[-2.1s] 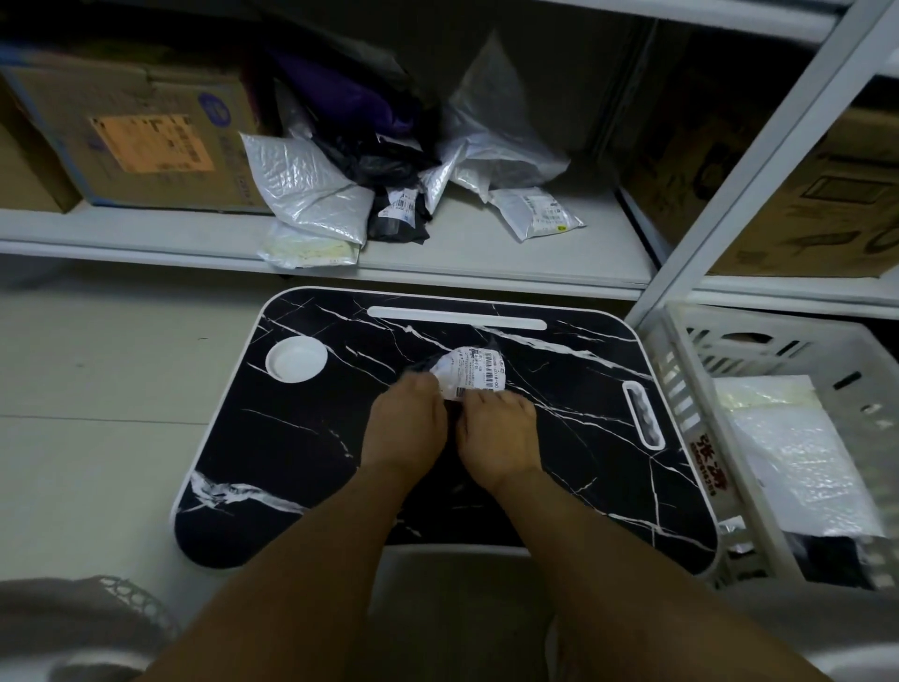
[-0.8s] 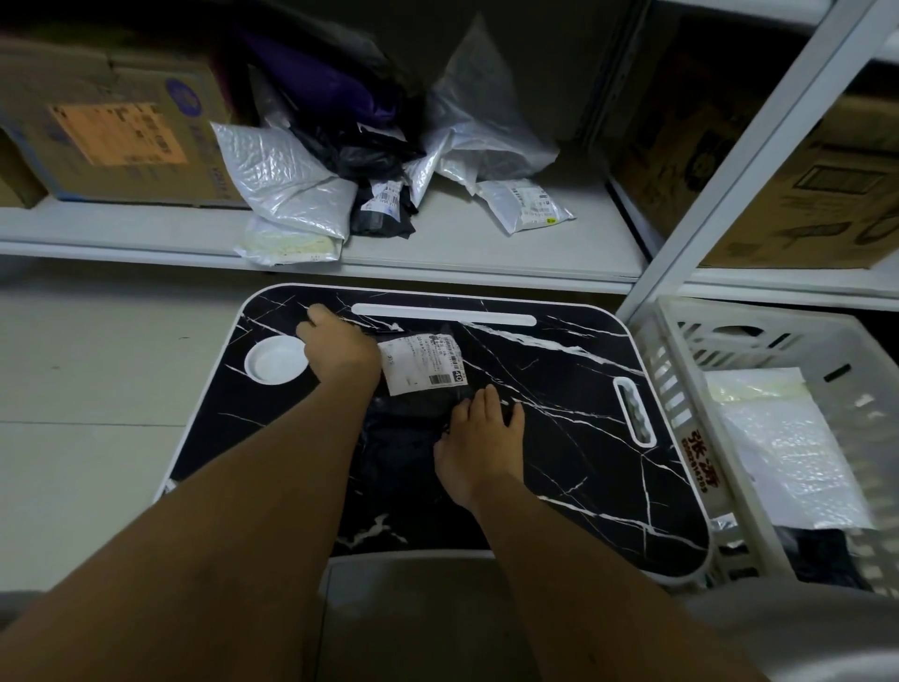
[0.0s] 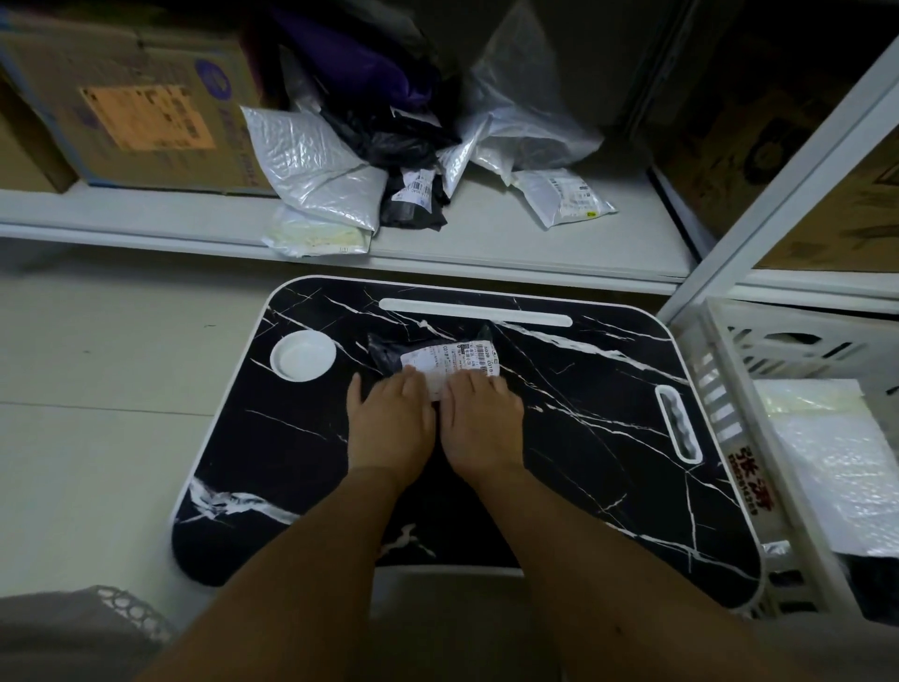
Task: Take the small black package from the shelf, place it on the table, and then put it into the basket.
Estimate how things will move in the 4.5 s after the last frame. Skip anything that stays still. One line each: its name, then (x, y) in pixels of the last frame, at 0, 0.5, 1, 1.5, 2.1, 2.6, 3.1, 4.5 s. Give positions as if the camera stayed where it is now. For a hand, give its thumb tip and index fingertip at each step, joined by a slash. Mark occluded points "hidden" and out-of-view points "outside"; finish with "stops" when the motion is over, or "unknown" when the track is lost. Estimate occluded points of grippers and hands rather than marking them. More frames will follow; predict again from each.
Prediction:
small black package with white label: (438, 408) (439, 406) (438, 416) (441, 430) (486, 444) outside outside (867, 618)
left hand: (425, 388)/(418, 370) (433, 374)/(431, 340) (439, 399)/(391, 352) (418, 374)/(380, 376) (428, 368)/(415, 340) (681, 322)/(681, 274) outside (846, 542)/(849, 520)
right hand: (446, 386)/(450, 378) (444, 370)/(446, 342) (455, 382)/(491, 350) (482, 381)/(512, 376) (485, 373)/(500, 371) (796, 325)/(774, 304) outside (791, 592)/(846, 610)

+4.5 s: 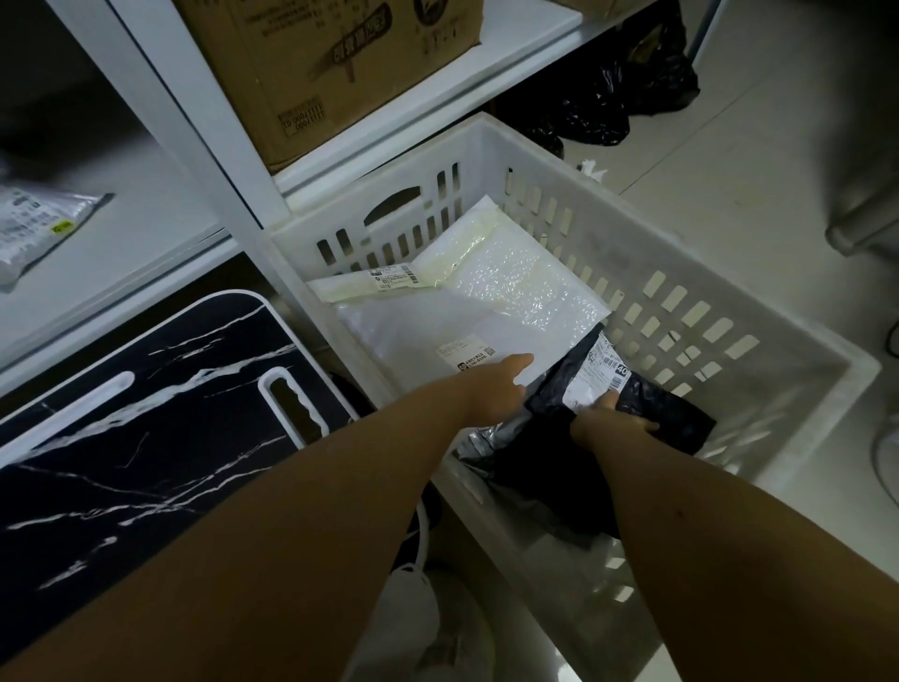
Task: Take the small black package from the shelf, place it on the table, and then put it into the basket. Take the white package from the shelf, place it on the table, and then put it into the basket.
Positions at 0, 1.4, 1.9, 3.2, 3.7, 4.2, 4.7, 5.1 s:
small black package with white label: (597, 408) hidden hidden hidden (562, 383) stops
left hand: (518, 384)/(523, 351) outside outside outside outside outside outside outside
right hand: (558, 418)/(603, 391) outside outside outside outside outside outside outside

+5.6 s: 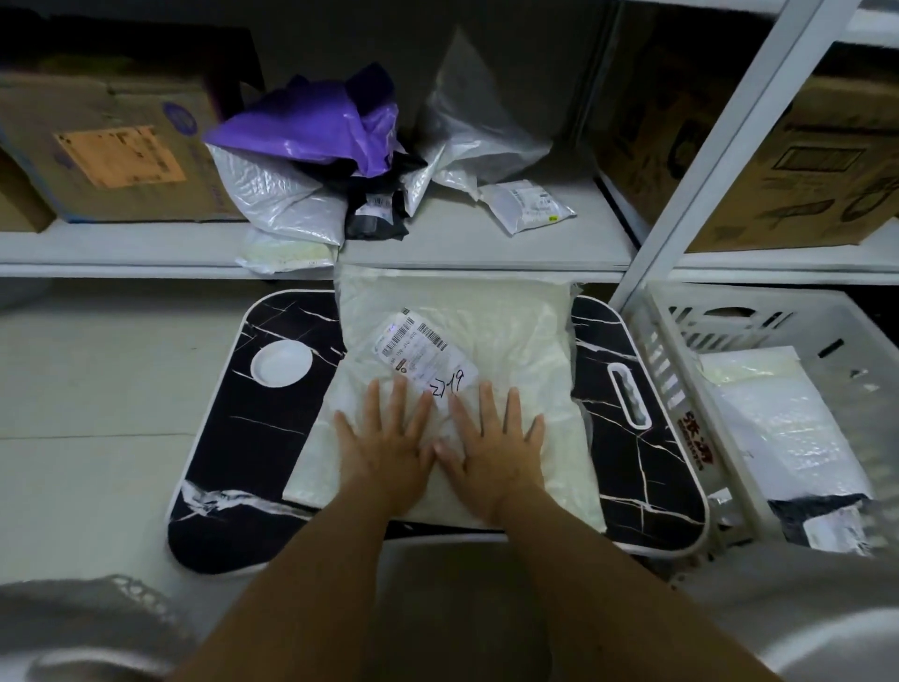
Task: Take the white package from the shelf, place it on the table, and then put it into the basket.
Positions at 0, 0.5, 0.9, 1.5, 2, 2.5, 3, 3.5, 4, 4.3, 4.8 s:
large white package with label: (449, 397) (454, 395) (449, 387) (456, 392) (458, 390) (456, 393) (454, 396) (451, 411) (450, 408) (451, 410) (444, 421)
left hand: (435, 431)/(426, 380) (430, 382)/(423, 361) (441, 378)/(439, 338) (435, 334)/(414, 302) (447, 338)/(406, 301) (426, 385)/(379, 361) (421, 415)/(376, 372) (436, 465)/(423, 422) (396, 439)/(350, 413) (330, 436)/(309, 411) (363, 432)/(354, 419)
right hand: (440, 439)/(457, 387) (459, 388)/(469, 372) (440, 372)/(449, 336) (456, 324)/(467, 307) (451, 330)/(482, 304) (438, 382)/(468, 355) (461, 403)/(478, 372) (446, 461)/(455, 425) (485, 455)/(516, 419) (541, 439)/(563, 420) (548, 437)/(546, 424)

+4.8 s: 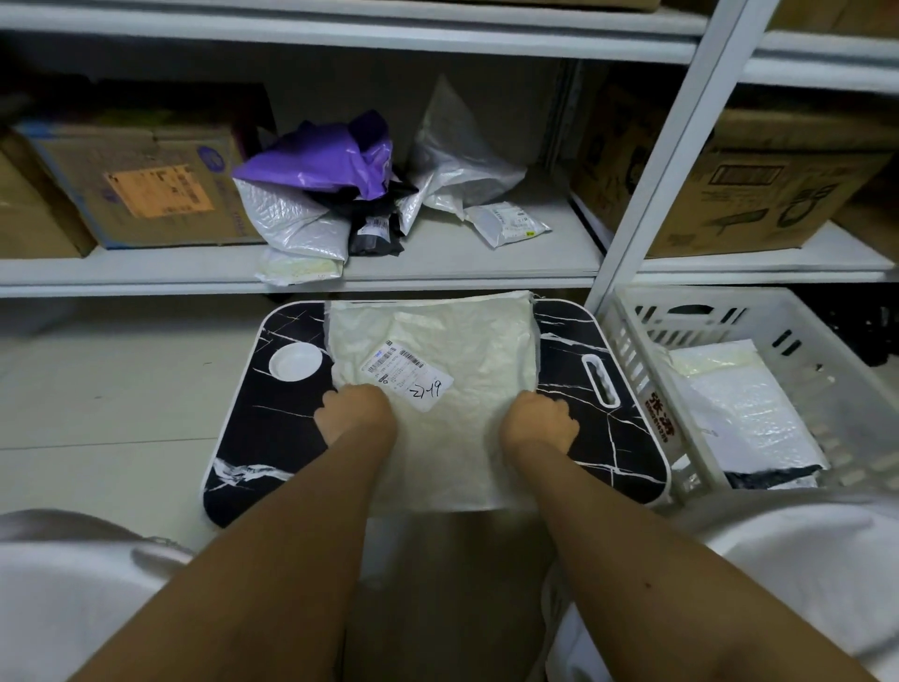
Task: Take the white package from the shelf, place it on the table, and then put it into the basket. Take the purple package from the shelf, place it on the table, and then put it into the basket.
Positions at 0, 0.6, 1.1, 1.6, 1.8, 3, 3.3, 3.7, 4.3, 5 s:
large white package with label: (438, 397) (520, 317) (774, 332) (784, 393) (755, 386) (711, 420) (734, 406) stops
left hand: (368, 409)/(359, 400) (451, 331)/(444, 317) (703, 340)/(697, 346) (731, 405)/(710, 408) (708, 414)/(702, 417) (657, 439)/(657, 406) (695, 413)/(692, 405) (685, 346)/(680, 344) (411, 250)/(410, 250) (306, 254)/(303, 247)
right hand: (529, 409)/(529, 401) (628, 330)/(621, 316) (878, 344)/(882, 337) (858, 416)/(866, 412) (799, 431)/(814, 432) (666, 412)/(697, 391) (683, 418)/(695, 406) (729, 353)/(724, 354) (468, 226)/(463, 210) (366, 171)/(356, 141)

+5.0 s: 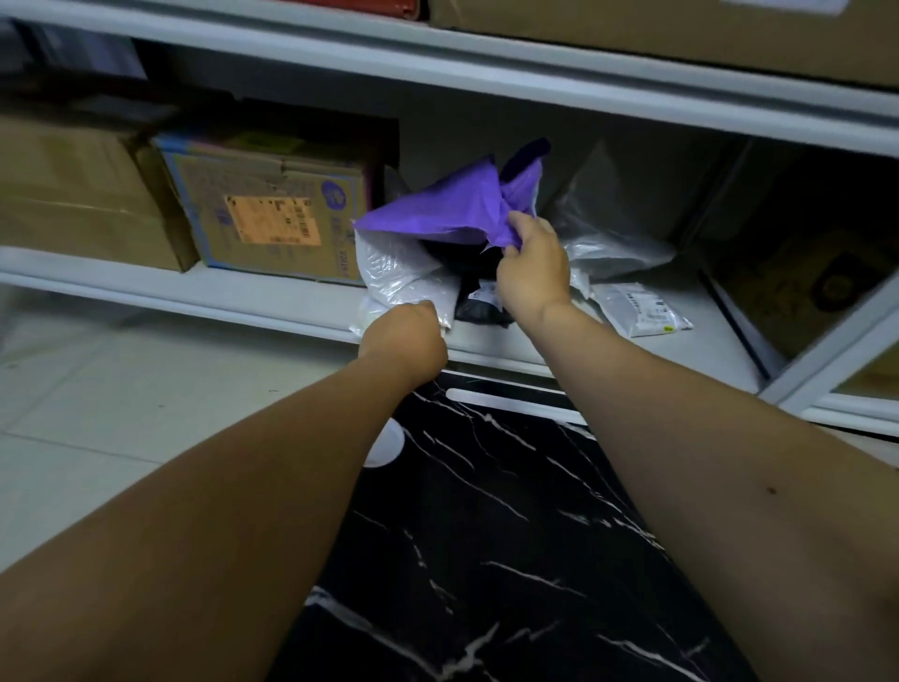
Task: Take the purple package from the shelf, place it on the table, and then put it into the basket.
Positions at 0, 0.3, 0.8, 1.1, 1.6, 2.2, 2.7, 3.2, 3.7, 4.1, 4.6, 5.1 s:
purple package: (461, 205) (496, 269) (526, 505) (520, 538) (494, 465) (485, 465) (506, 525) (506, 524) (492, 521) (488, 520) (501, 531) (506, 541)
left hand: (423, 332)/(420, 321) (457, 368)/(405, 291) (506, 595)/(507, 581) (554, 579)/(517, 563) (538, 586)/(520, 532) (499, 527)/(483, 475) (514, 527)/(504, 465) (511, 494)/(480, 454) (517, 496)/(497, 444) (502, 482)/(445, 435) (510, 565)/(490, 510) (513, 592)/(468, 520)
right hand: (519, 248)/(512, 209) (602, 313)/(571, 274) (691, 576)/(669, 564) (692, 607)/(718, 581) (528, 519)/(529, 460) (502, 544)/(519, 488) (524, 542)/(530, 509) (523, 514)/(541, 485) (512, 481)/(514, 444) (519, 474)/(547, 441) (516, 558)/(521, 514) (526, 586)/(538, 524)

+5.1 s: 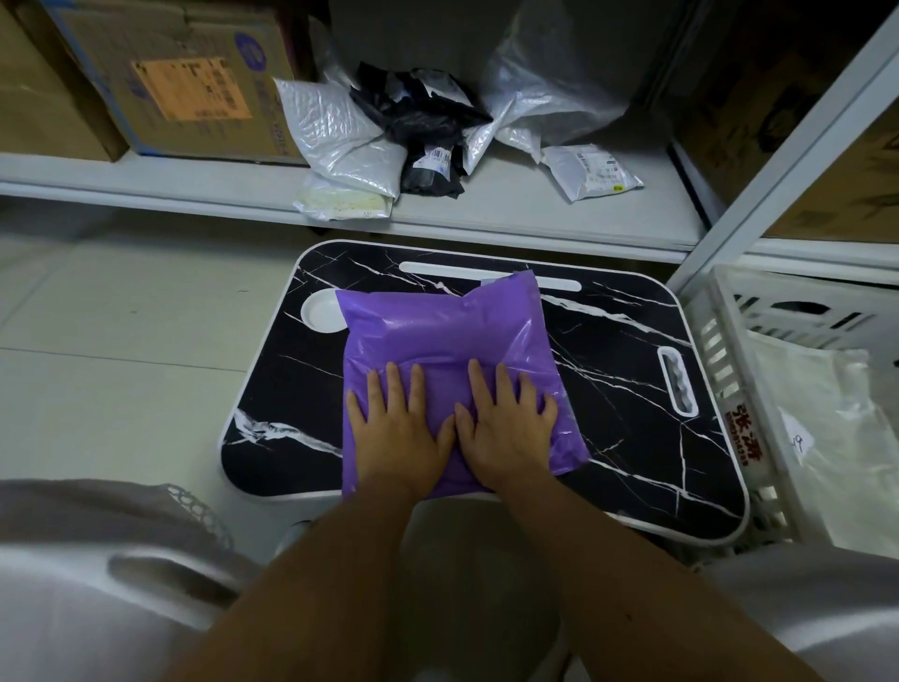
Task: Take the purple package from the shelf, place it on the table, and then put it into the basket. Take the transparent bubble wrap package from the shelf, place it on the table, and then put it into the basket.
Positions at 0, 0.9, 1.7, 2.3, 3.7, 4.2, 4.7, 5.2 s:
purple package: (452, 382) (448, 382) (446, 389) (660, 311) outside (845, 547) (839, 554) hidden
left hand: (450, 407)/(411, 359) (414, 351)/(372, 322) (363, 395)/(340, 374) (566, 279)/(555, 281) (833, 574)/(838, 497) (774, 553)/(773, 507) outside/(884, 464) (597, 299)/(601, 293)
right hand: (459, 401)/(475, 360) (454, 356)/(482, 323) (555, 380)/(556, 367) (805, 279)/(796, 267) (810, 499)/(880, 514) (751, 517)/(830, 525) (836, 489)/(858, 499) (763, 299)/(766, 286)

